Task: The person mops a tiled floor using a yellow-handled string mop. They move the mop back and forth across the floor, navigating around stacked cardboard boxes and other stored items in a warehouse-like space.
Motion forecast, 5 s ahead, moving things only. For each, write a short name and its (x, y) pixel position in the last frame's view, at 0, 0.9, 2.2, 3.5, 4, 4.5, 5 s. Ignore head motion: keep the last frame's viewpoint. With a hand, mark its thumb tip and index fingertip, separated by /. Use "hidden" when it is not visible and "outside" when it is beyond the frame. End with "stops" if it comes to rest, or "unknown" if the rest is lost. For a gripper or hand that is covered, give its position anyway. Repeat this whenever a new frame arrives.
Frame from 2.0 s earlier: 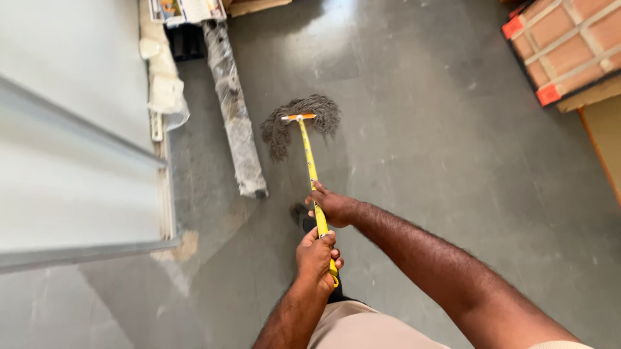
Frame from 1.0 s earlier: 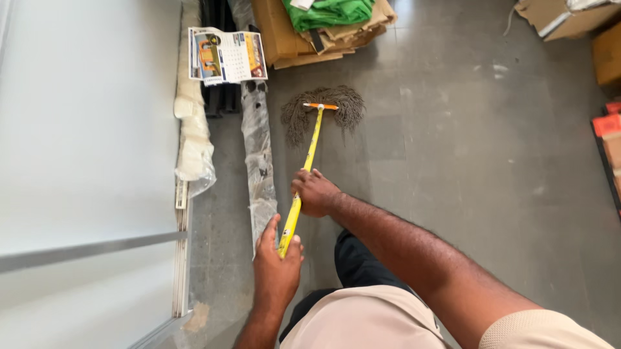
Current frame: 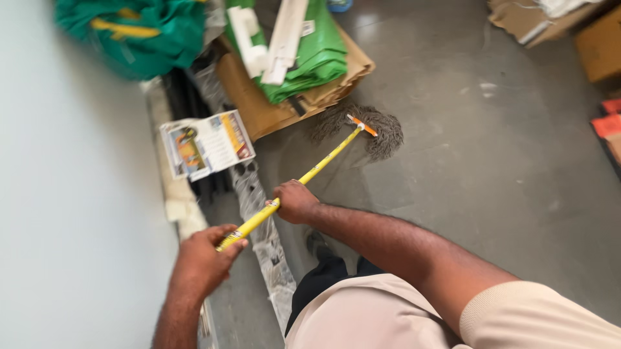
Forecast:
yellow-handled string mop: (312, 173) outside (420, 17) outside outside outside (545, 1)
left hand: (244, 244)/(233, 230) (453, 30)/(438, 22) (301, 8)/outside outside outside outside outside
right hand: (267, 204)/(279, 204) (428, 37)/(432, 41) (355, 8)/(357, 17) (599, 88)/(602, 94) outside outside outside

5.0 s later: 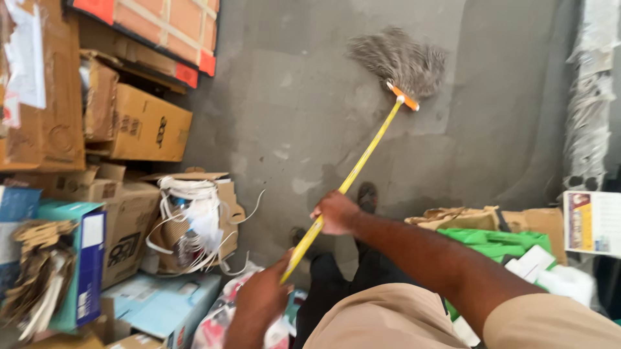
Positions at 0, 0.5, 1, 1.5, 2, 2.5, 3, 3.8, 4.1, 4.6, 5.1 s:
yellow-handled string mop: (357, 169) (304, 213) (419, 135) (522, 50) outside outside outside outside outside outside outside
left hand: (289, 291)/(287, 252) outside/(206, 328) (359, 240)/(359, 248) (514, 116)/(516, 127) outside outside outside outside outside outside outside
right hand: (320, 225)/(316, 220) (241, 298)/(244, 291) (386, 181)/(390, 161) (481, 91)/(476, 93) outside outside outside outside outside outside outside

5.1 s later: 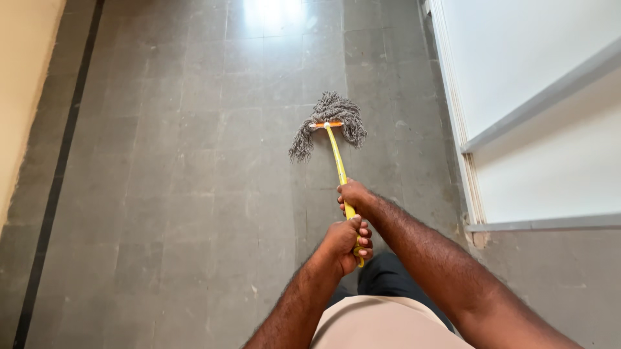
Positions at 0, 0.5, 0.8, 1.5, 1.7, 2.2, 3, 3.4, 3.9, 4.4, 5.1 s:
yellow-handled string mop: (341, 169) (343, 46) outside outside outside outside outside outside outside outside outside
left hand: (357, 216)/(362, 225) (354, 74)/(359, 79) (353, 15)/(356, 20) outside outside outside outside outside outside outside outside
right hand: (338, 187)/(339, 186) (339, 77)/(338, 79) (337, 32)/(337, 37) outside outside outside outside outside outside outside outside

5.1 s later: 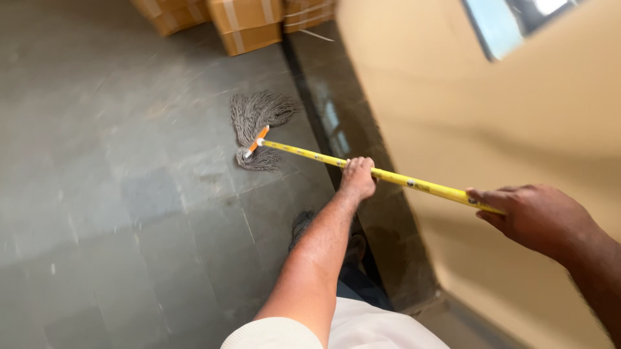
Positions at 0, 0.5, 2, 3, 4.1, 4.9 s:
yellow-handled string mop: (328, 160) (300, 196) outside outside outside outside
left hand: (377, 177)/(371, 170) (364, 184)/(353, 177) outside outside outside outside
right hand: (486, 218)/(475, 198) (460, 181)/(449, 161) outside outside outside outside

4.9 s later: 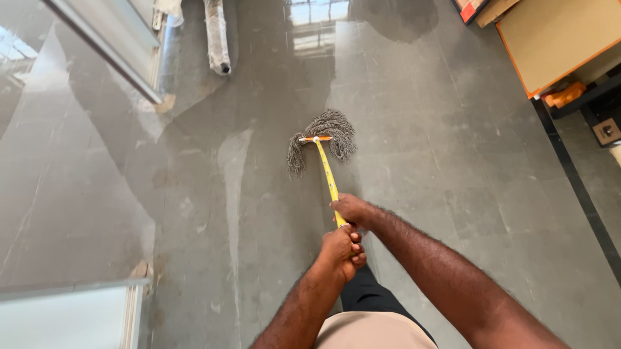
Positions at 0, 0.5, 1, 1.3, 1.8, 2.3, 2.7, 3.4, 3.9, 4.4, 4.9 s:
yellow-handled string mop: (330, 180) (324, 79) (308, 3) outside outside outside outside outside outside outside outside
left hand: (350, 227)/(352, 230) (333, 108)/(336, 108) (323, 23)/(325, 21) outside outside outside outside outside outside outside outside
right hand: (333, 205)/(334, 209) (323, 108)/(316, 112) (312, 30)/(311, 32) outside outside outside outside outside outside outside outside

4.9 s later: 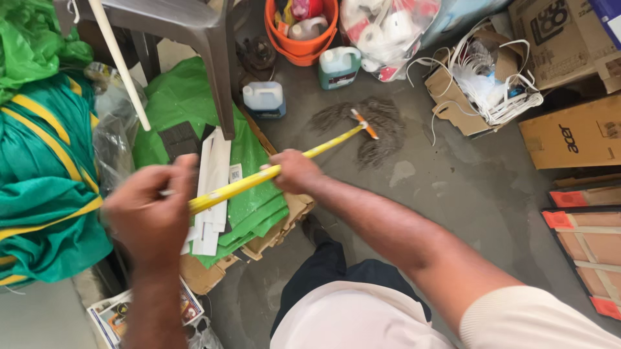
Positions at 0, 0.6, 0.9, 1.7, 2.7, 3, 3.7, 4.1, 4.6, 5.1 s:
yellow-handled string mop: (312, 153) (355, 192) (415, 206) (447, 155) (575, 149) outside (608, 189) (604, 143) (610, 268) outside
left hand: (186, 161)/(181, 177) (197, 191)/(191, 207) (326, 189)/(311, 196) (333, 143)/(320, 140) (524, 118)/(519, 107) (601, 77)/(602, 72) (611, 74)/(615, 86) outside outside outside
right hand: (266, 171)/(273, 173) (287, 213)/(286, 205) (343, 209)/(341, 204) (369, 158)/(372, 160) (494, 147)/(495, 148) (542, 133)/(541, 136) (543, 144)/(542, 146) (590, 67)/(582, 73) (563, 201)/(557, 210) (545, 346)/(536, 334)

